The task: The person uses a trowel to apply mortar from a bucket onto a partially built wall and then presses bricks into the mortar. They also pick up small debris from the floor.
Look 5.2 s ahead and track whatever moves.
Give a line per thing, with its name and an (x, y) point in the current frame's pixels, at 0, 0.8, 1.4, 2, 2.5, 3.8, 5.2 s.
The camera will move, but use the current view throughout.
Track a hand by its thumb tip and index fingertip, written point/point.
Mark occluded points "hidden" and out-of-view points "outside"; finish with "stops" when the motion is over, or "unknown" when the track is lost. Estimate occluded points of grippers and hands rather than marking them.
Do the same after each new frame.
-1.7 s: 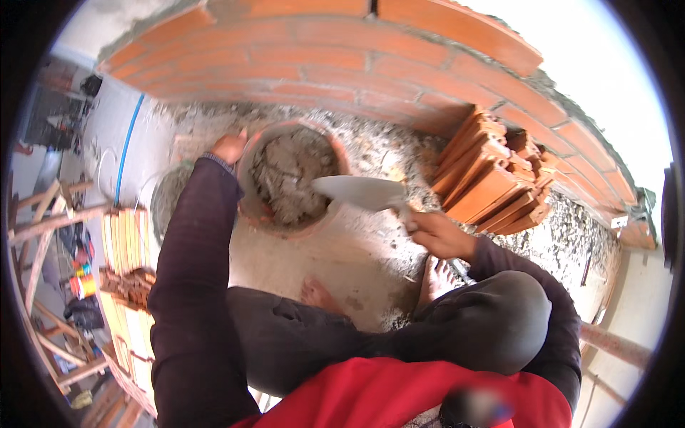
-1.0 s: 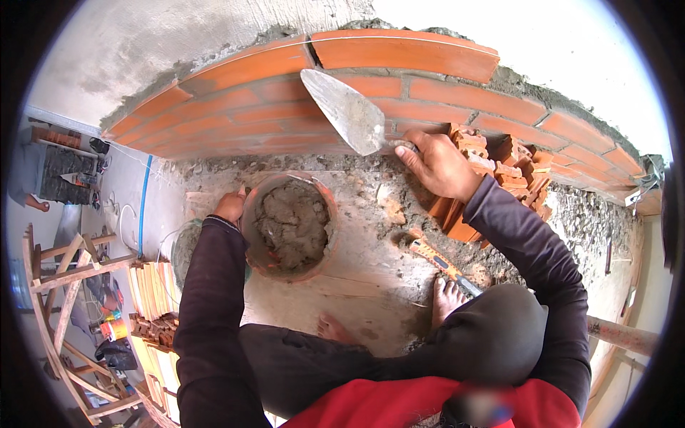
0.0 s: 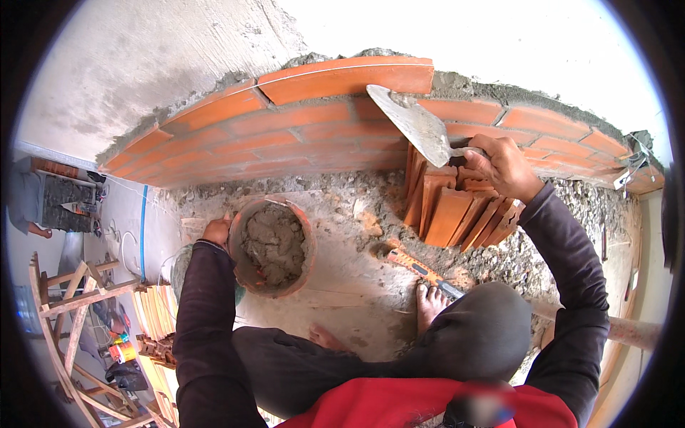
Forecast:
steel trowel with wooden handle: (422, 132) (323, 227) (321, 242) (390, 153) (337, 142) (406, 132) (451, 131)
left hand: (228, 214)/(230, 226) (267, 346)/(273, 323) (292, 376)/(301, 343) (332, 129)/(303, 93) (323, 119)/(307, 86) (305, 99)/(313, 80) (293, 97)/(306, 81)
right hand: (468, 154)/(470, 150) (397, 236)/(401, 230) (361, 253)/(368, 246) (366, 207)/(368, 204) (312, 197)/(316, 197) (430, 196)/(437, 184) (471, 192)/(478, 177)

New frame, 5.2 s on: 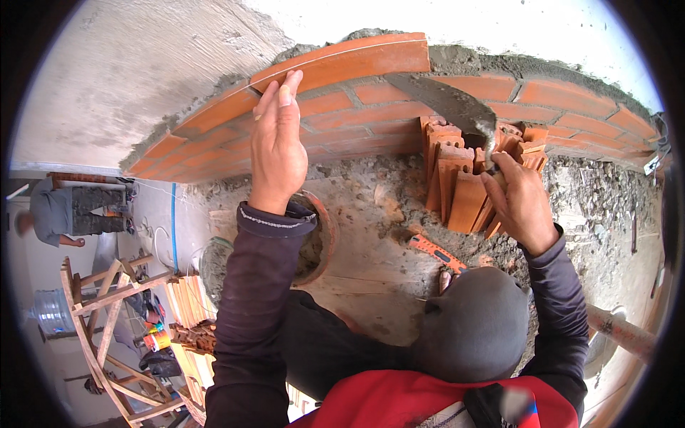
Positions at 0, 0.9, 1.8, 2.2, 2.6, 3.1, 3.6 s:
steel trowel with wooden handle: (462, 110) (474, 140) (341, 225) (380, 216) (423, 178) (437, 166) (428, 170)
left hand: (278, 96)/(298, 75) (312, 106)/(302, 77) (374, 235)/(367, 206) (300, 155)/(298, 147) (345, 63)/(329, 28) (427, 38)/(424, 6) (434, 60)/(433, 11)
right hand: (488, 177)/(494, 160) (512, 213)/(516, 195) (384, 238)/(370, 227) (420, 238)/(414, 226) (432, 245)/(427, 242) (448, 220)/(424, 231) (439, 212)/(420, 229)

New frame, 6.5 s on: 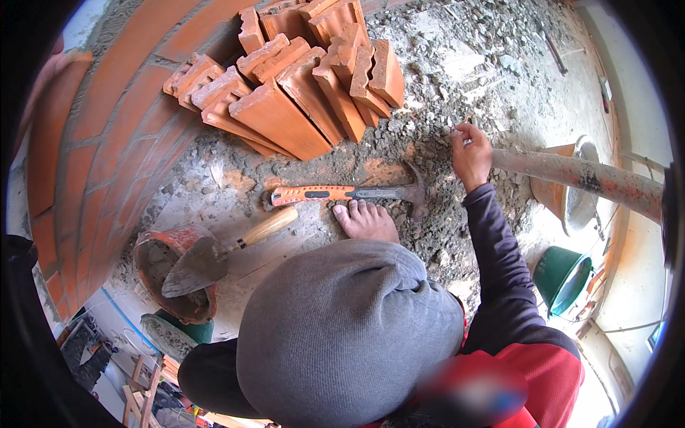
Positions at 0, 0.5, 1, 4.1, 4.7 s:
right hand: (456, 134)/(457, 130) (431, 176)/(431, 162) (415, 152)/(418, 145) (483, 85)/(488, 79) (465, 23)/(463, 12)

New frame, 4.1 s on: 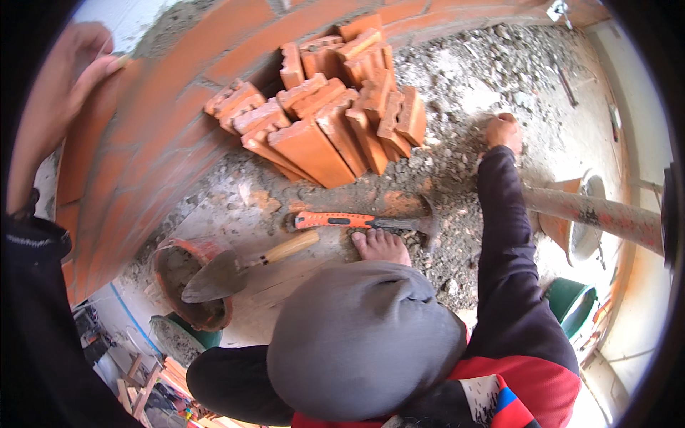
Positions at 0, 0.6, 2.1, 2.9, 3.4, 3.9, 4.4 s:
left hand: (107, 58)/(101, 45) (112, 78)/(88, 74) (118, 61)/(96, 54) (109, 79)/(94, 54) stops
right hand: (495, 121)/(500, 114) (480, 68)/(479, 56) (144, 82)/(155, 80) (146, 80)/(157, 79) (146, 79)/(160, 78) (153, 71)/(160, 82) (147, 71)/(158, 85)

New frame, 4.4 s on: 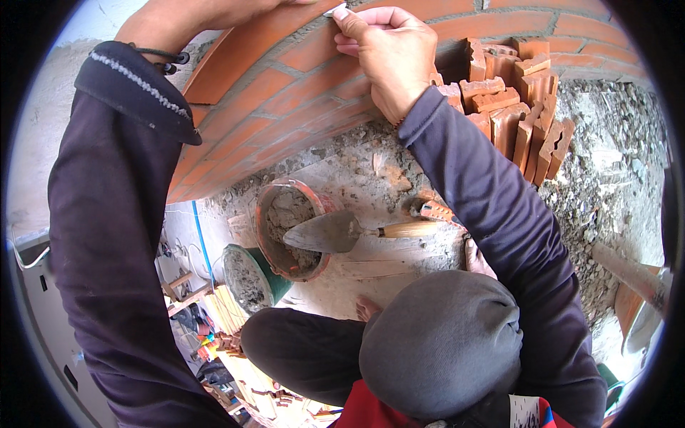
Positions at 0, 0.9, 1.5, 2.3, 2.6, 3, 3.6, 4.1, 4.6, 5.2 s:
steel trowel with wooden handle: (330, 232) (330, 232) (330, 232) (330, 232) (330, 232) (330, 232) (330, 232) (283, 253) (298, 254) (317, 152)
left hand: outside outside outside (194, 46)/(187, 17) (157, 113)/(154, 93) (219, 125)/(192, 99) (294, 90)/(230, 64) (237, 101)/(208, 77) (246, 338)/(242, 293) (276, 386)/(276, 373)
right hand: (340, 7)/(350, 24) (334, 13)/(351, 22) (341, 13)/(355, 22) (365, 36)/(367, 41) (377, 68)/(374, 72) (373, 101)/(369, 103) (404, 234)/(389, 212) (394, 237)/(389, 222) (429, 223)/(428, 204) (328, 132)/(308, 131)

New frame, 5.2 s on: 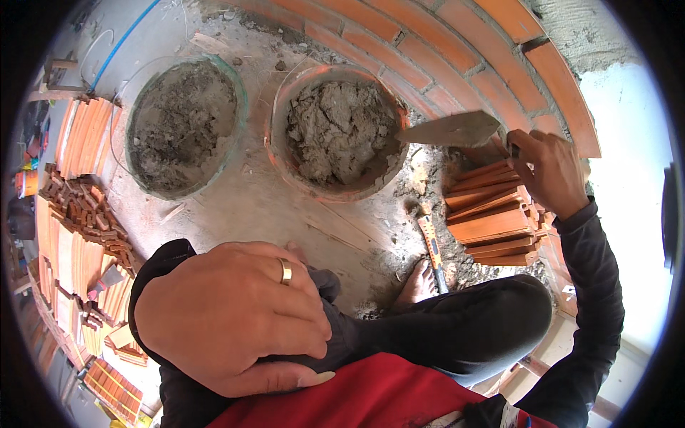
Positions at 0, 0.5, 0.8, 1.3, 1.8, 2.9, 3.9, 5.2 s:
steel trowel with wooden handle: (462, 129) (405, 167) (395, 141) (389, 143) (405, 162) (577, 182) (575, 185) (580, 204)
left hand: (308, 379)/(314, 353) (284, 385)/(290, 357) (282, 388)/(288, 358) (284, 387)/(294, 358) (299, 378)/(311, 350) (365, 297)/(371, 281) (368, 295)/(374, 281) (586, 132)/(595, 120)
right hand: (521, 161)/(517, 145) (483, 165)/(470, 152) (471, 135)/(462, 129) (463, 155)/(449, 144) (449, 194)/(449, 177) (567, 226)/(560, 226) (553, 224)/(554, 221) (548, 232)/(542, 233)

